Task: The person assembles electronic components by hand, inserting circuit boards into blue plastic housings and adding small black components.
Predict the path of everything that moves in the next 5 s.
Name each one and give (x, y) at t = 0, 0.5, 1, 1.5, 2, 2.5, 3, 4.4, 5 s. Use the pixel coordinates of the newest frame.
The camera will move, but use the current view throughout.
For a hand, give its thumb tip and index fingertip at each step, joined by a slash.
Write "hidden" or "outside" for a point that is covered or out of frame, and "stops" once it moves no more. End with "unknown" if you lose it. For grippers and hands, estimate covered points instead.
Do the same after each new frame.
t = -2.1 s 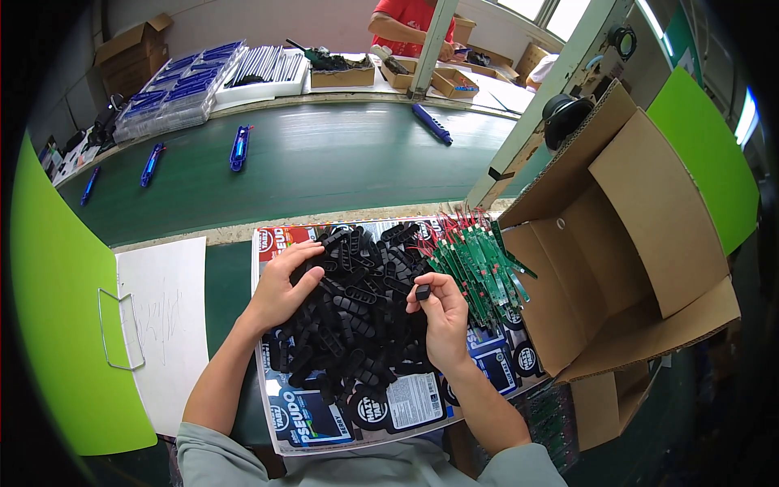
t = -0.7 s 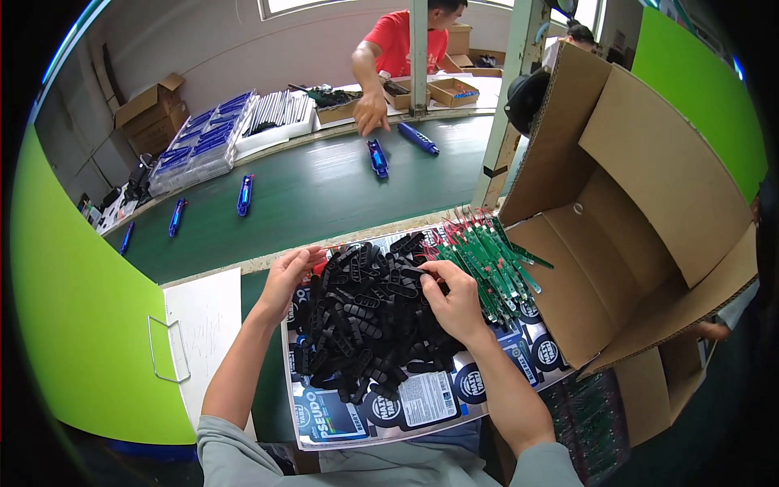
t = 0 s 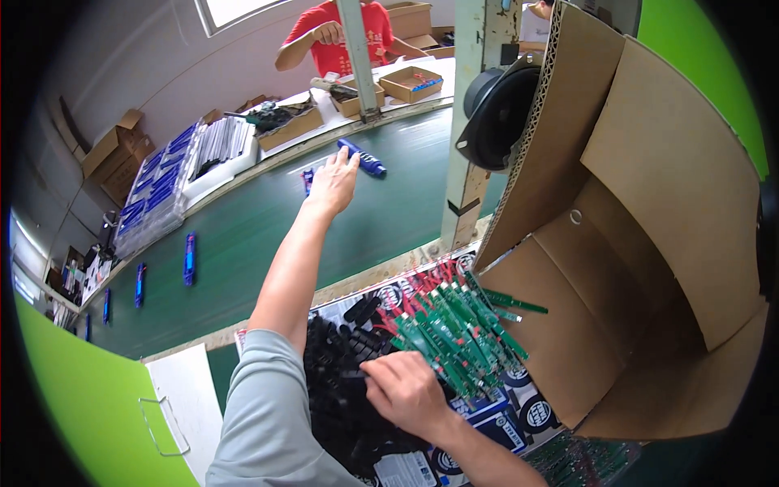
blue plastic housing: (363, 158) (356, 166) (370, 230) (261, 479) (280, 484) (296, 475) (272, 461) (249, 465) (257, 463)
small black button strip: (353, 374) (352, 373) (357, 361) (371, 360) (324, 410) (312, 403) (302, 396) (304, 412) (305, 408)
left hand: (346, 181)/(356, 156) (355, 187)/(364, 166) (361, 233)/(367, 213) (279, 363)/(303, 324) (310, 406)/(332, 384) (330, 419)/(334, 396) (300, 411)/(305, 385) (285, 417)/(302, 394) (290, 418)/(307, 396)
right hand: (369, 381)/(367, 368) (370, 381)/(365, 364) (375, 366)/(377, 358) (392, 358)/(387, 350) (341, 408)/(336, 404) (355, 396)/(378, 375) (453, 295)/(460, 282) (305, 442)/(292, 421) (310, 434)/(297, 418)

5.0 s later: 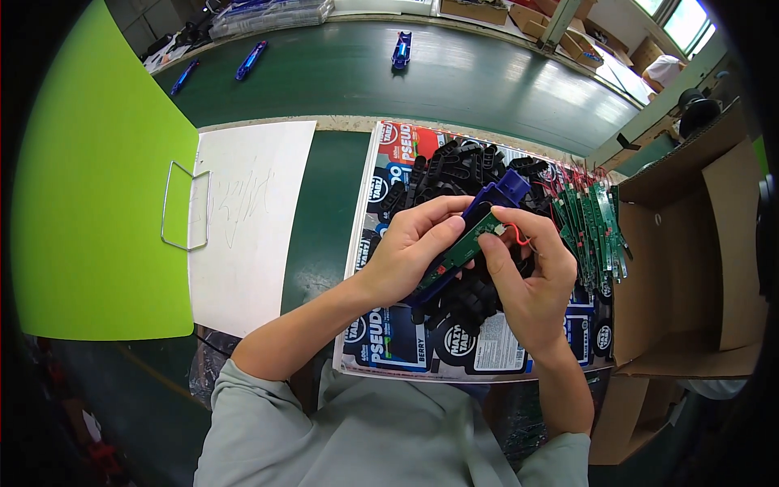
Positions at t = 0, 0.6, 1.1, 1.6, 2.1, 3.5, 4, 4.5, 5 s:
blue plastic housing: (467, 237) (484, 234) (509, 224) (445, 96) (451, 77) (441, 63) stops
green circuit board with red wires: (463, 250) (487, 223) (505, 221) (450, 83) (451, 76) (441, 62) stops
left hand: (460, 217)/(480, 205) (465, 244)/(476, 206) (455, 240)/(470, 206) (431, 94)/(435, 84) (435, 82)/(434, 73) (439, 193)/(441, 168) unknown
right hand: (485, 242)/(495, 212) (475, 227)/(512, 183) (472, 228)/(493, 206) (507, 257)/(527, 235) (495, 258)/(514, 237) (544, 243)/(551, 231) (570, 239)/(568, 226) (566, 241)/(562, 231) (553, 244)/(563, 221)

